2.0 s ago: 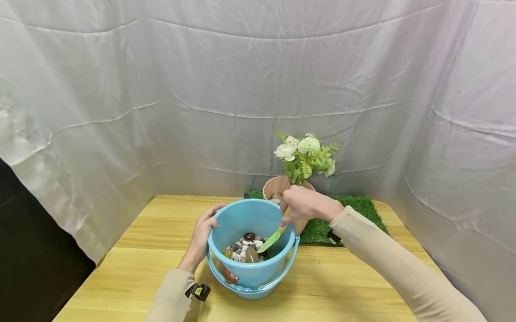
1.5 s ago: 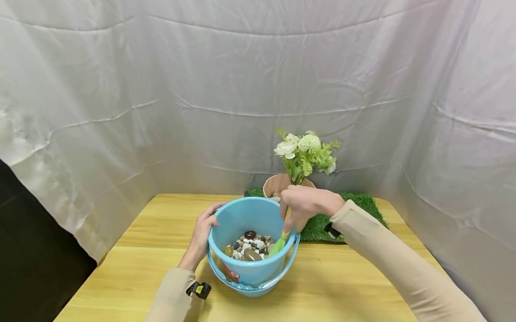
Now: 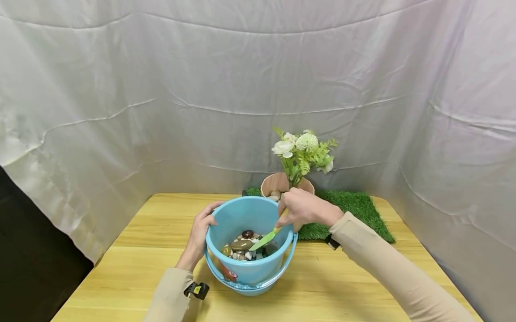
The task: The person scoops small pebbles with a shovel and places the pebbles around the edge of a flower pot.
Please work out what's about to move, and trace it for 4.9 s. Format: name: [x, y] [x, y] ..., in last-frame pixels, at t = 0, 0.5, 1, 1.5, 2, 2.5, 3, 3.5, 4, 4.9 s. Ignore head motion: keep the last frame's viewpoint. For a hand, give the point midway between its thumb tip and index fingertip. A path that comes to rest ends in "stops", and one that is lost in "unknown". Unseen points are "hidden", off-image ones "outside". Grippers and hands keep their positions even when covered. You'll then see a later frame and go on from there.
green shovel with yellow handle: [271, 235] [264, 236] [256, 231] [255, 226] [259, 219] [260, 218] [262, 216] [264, 215] [268, 217] [279, 214]
flat brown pebble: [241, 244] [239, 244] [234, 236] [230, 229] [232, 219] [232, 216] [233, 212] [235, 210] [239, 211] [248, 206]
right hand: [280, 226] [270, 227] [264, 226] [267, 224] [273, 218] [274, 218] [275, 216] [277, 216] [282, 218] [296, 215]

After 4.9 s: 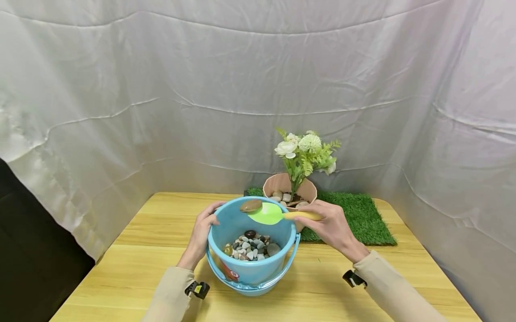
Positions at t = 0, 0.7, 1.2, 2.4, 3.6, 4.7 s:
green shovel with yellow handle: [281, 215] [301, 201] [313, 197] [305, 191] [284, 204] [272, 222]
flat brown pebble: [251, 206] [278, 193] [294, 191] hidden [285, 190] [285, 190]
right hand: [299, 215] [318, 203] [325, 198] [309, 193] [300, 203] [280, 223]

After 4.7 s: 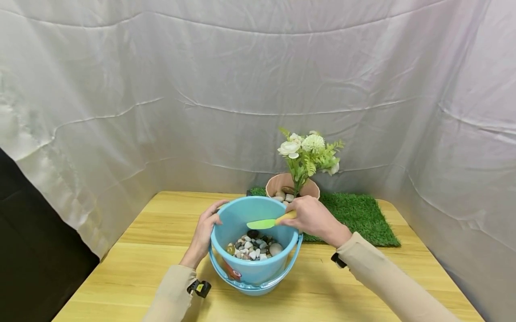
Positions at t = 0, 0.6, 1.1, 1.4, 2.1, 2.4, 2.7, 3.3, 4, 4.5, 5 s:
green shovel with yellow handle: [275, 222] [274, 226] [274, 229] [273, 232] [269, 223] [268, 222] [268, 219] [269, 215] [278, 215] [298, 202] [319, 198]
glossy dark red pebble: [253, 233] [253, 233] [253, 233] [251, 234] [246, 228] [243, 226] [238, 220] [240, 210] [250, 209] [277, 195] [302, 192]
right hand: [283, 223] [285, 227] [283, 228] [282, 226] [277, 217] [277, 219] [279, 217] [283, 213] [294, 217] [317, 204] [335, 200]

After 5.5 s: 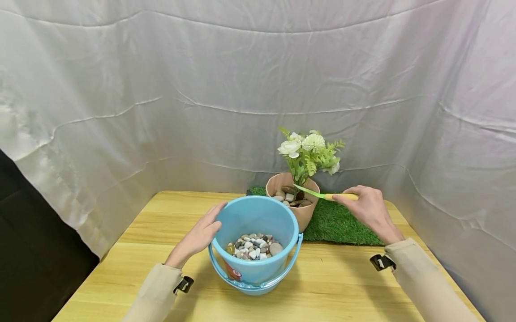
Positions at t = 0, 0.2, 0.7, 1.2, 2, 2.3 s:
green shovel with yellow handle: [324, 196] [323, 198] [317, 201] [308, 208] [284, 231] [287, 233]
right hand: [339, 197] [338, 199] [334, 202] [324, 208] [293, 215] [289, 213]

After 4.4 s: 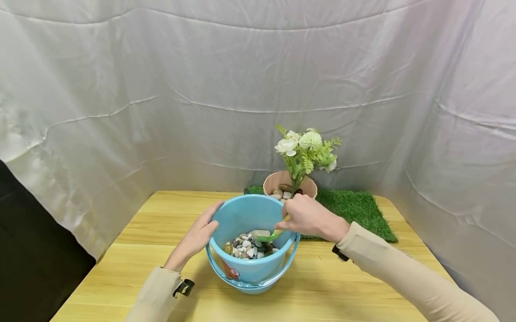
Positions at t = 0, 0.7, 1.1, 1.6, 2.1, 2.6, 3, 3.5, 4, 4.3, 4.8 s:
green shovel with yellow handle: [277, 234] [272, 229] [272, 222] [271, 215] [270, 212] [271, 212] [272, 213] [283, 210] [292, 205] [297, 198] [300, 193]
pale gray oval pebble: [260, 233] [254, 224] [249, 217] [245, 209] [245, 205] [246, 205] [245, 205] [255, 203] [266, 195] [272, 187] [277, 190]
right hand: [284, 229] [283, 227] [280, 222] [285, 217] [286, 213] [287, 214] [288, 215] [300, 213] [310, 208] [313, 202] [310, 195]

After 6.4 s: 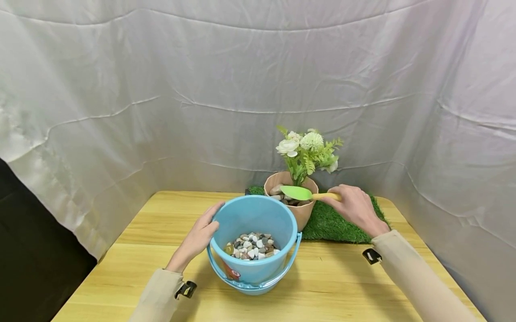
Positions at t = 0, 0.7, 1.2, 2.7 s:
green shovel with yellow handle: [311, 196] [315, 198] [319, 203] [353, 243]
right hand: [325, 199] [331, 204] [334, 210] [358, 257]

